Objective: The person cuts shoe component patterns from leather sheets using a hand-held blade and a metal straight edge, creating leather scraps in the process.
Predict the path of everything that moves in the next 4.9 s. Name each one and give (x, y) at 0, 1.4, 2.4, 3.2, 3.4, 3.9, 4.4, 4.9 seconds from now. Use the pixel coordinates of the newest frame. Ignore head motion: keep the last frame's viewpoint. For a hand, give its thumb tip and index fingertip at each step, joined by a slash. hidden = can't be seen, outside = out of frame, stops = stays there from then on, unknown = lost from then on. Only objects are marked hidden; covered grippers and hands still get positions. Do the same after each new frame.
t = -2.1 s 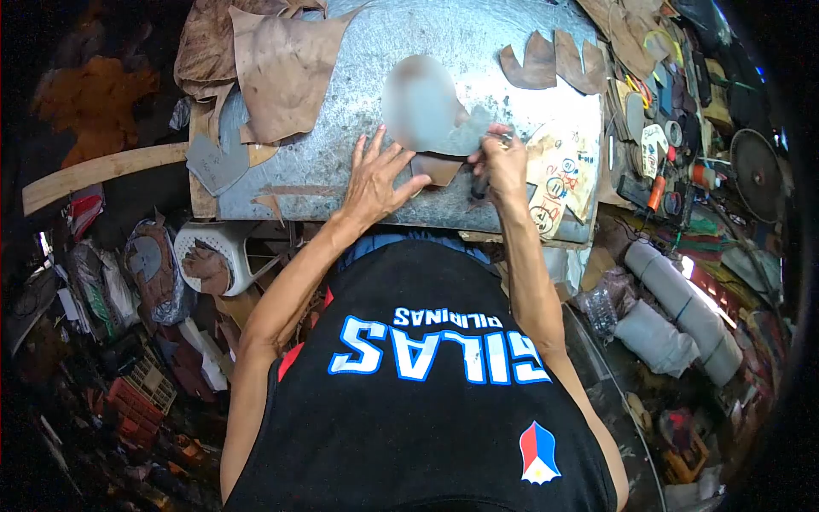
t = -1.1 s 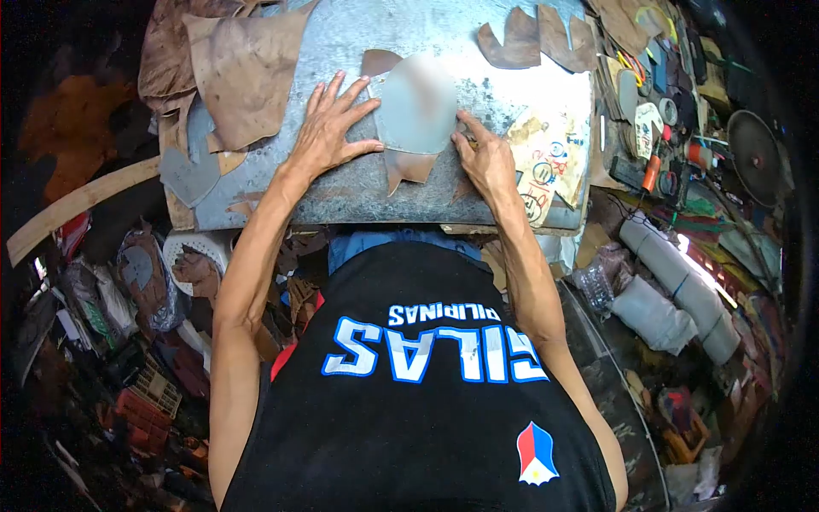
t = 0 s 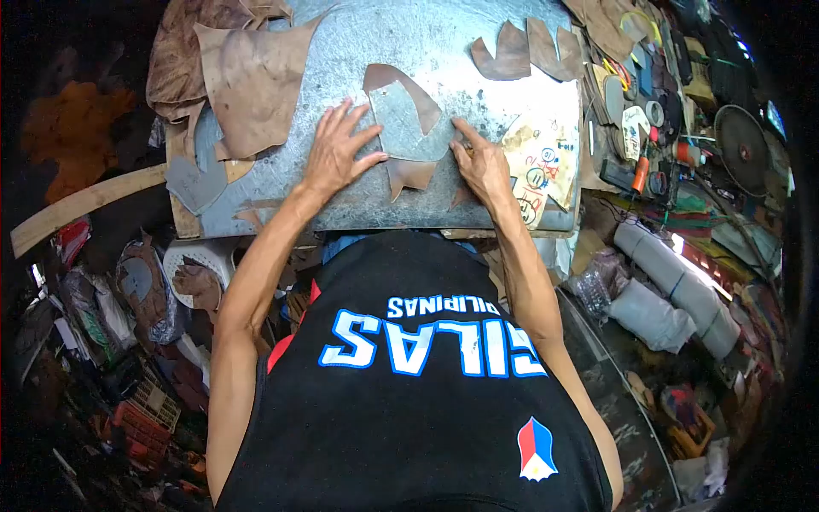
grey V-shaped pattern template: (407, 133) (406, 130) (513, 172) stops
hand-held cutting knife: (466, 147) (466, 143) (563, 184) (564, 183) (564, 183) (563, 184) stops
small pointed brown leather piece: (412, 113) (412, 113) (445, 57) (442, 48) stops
left hand: (382, 158)/(380, 127) (382, 157)/(378, 133) (434, 8)/outside (325, 46)/(315, 41) (337, 61)/(330, 56) (340, 61)/(332, 57) (347, 67)/(344, 61) (382, 48)/(372, 49)
right hand: (456, 146)/(459, 123) (452, 144)/(457, 124) (554, 174)/(552, 168) stops

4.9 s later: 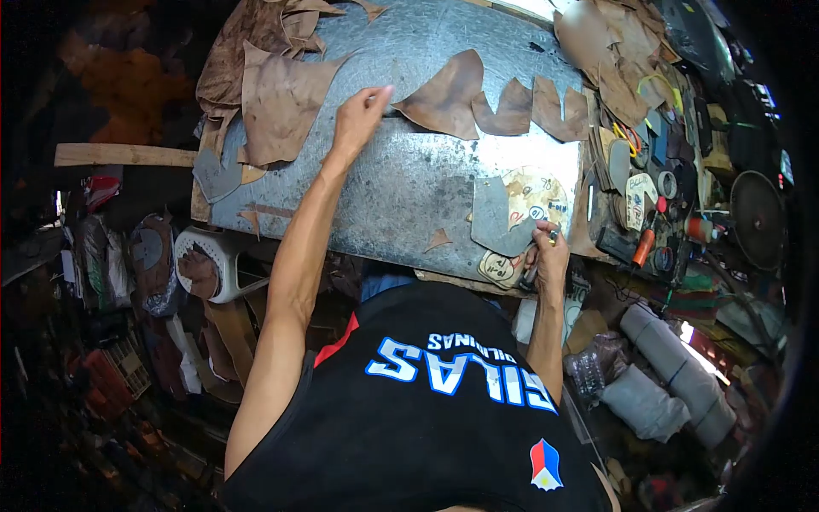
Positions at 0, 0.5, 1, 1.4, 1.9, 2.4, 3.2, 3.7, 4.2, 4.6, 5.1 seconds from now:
grey V-shaped pattern template: (495, 225) (495, 226) (505, 225) (509, 227) (512, 217) (497, 221) (496, 224) (501, 227) (506, 228) (510, 228) (421, 186)
hand-held cutting knife: (544, 248) (544, 249) (547, 243) (546, 246) (542, 252) (548, 244) (544, 250) (541, 255) (540, 258) (543, 258) (472, 209)
small pointed brown leather piece: (448, 100) (417, 127) (422, 126) (407, 115) (329, 63) stops
large dark brown leather piece: hidden hidden hidden hidden (248, 51) (225, 49) (384, 173) (377, 165) (380, 164) (360, 160) (358, 157)
left hand: (384, 91)/(380, 91) (379, 167)/(378, 153) (383, 160)/(386, 142) (352, 134)/(364, 117) (222, 73)/(209, 82) (175, 52)/(176, 53) (408, 111)/(412, 102) (393, 272)/(394, 261) (421, 284)/(436, 249) (402, 287)/(404, 278) (345, 187)/(339, 140)
right hand: (537, 230)/(537, 225) (538, 229)/(538, 225) (542, 227)/(544, 225) (542, 228)/(542, 226) (547, 225)/(546, 223) (540, 230)/(540, 227) (539, 230)/(539, 224) (540, 229)/(541, 224) (540, 228)/(540, 224) (541, 228)/(541, 222) (462, 182)/(463, 172)

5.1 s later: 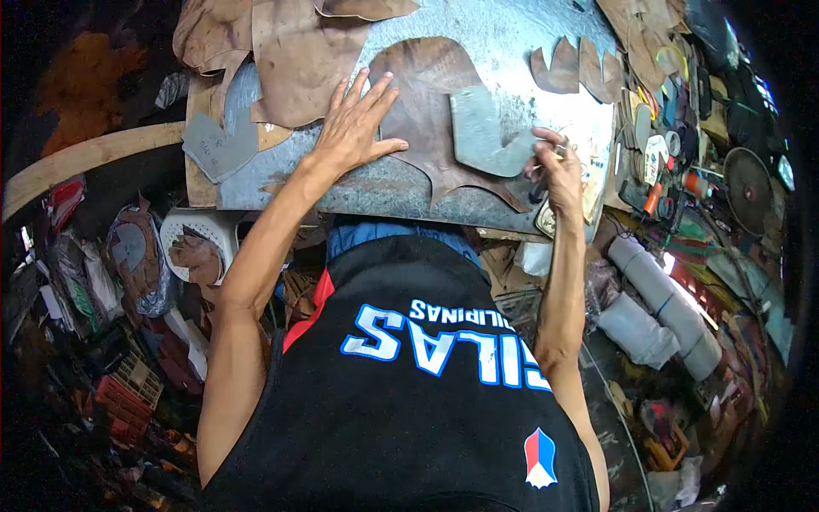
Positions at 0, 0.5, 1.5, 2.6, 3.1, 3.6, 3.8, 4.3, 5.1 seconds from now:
grey V-shaped pattern template: (482, 141) (422, 132) (423, 133) (421, 144) (435, 139) stops
hand-held cutting knife: (546, 173) (492, 148) (483, 165) (439, 164) (396, 113) (393, 111) (396, 114) (416, 197) (412, 164)
left hand: (403, 144)/(392, 89) (395, 142)/(385, 81) (398, 145)/(391, 107) (449, 129)/(413, 115) (481, 131)/(461, 99) (482, 130)/(466, 106) (476, 140)/(448, 100) (454, 138)/(411, 125) (402, 145)/(411, 111)
right hand: (537, 145)/(534, 133) (479, 125)/(473, 119) (470, 162)/(474, 141) (445, 180)/(434, 153) (394, 121)/(392, 98) (388, 115)/(388, 95) (393, 123)/(391, 104) (417, 206)/(418, 187) (432, 176)/(417, 164)

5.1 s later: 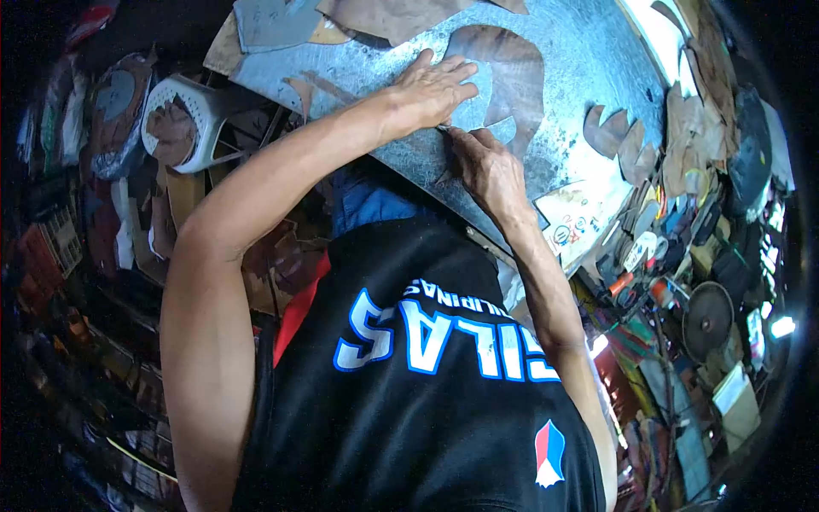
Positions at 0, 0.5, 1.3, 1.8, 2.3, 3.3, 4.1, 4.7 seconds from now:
hand-held cutting knife: (449, 132) (482, 161) (495, 159) (504, 152) (514, 124) (476, 59) (513, 84) (500, 77)
right hand: (462, 152)/(453, 135) (493, 169)/(485, 154) (514, 170)/(501, 157) (529, 164)/(507, 147) (539, 144)/(524, 137) (492, 65)/(481, 53) (516, 93)/(519, 77) (507, 87)/(506, 74)

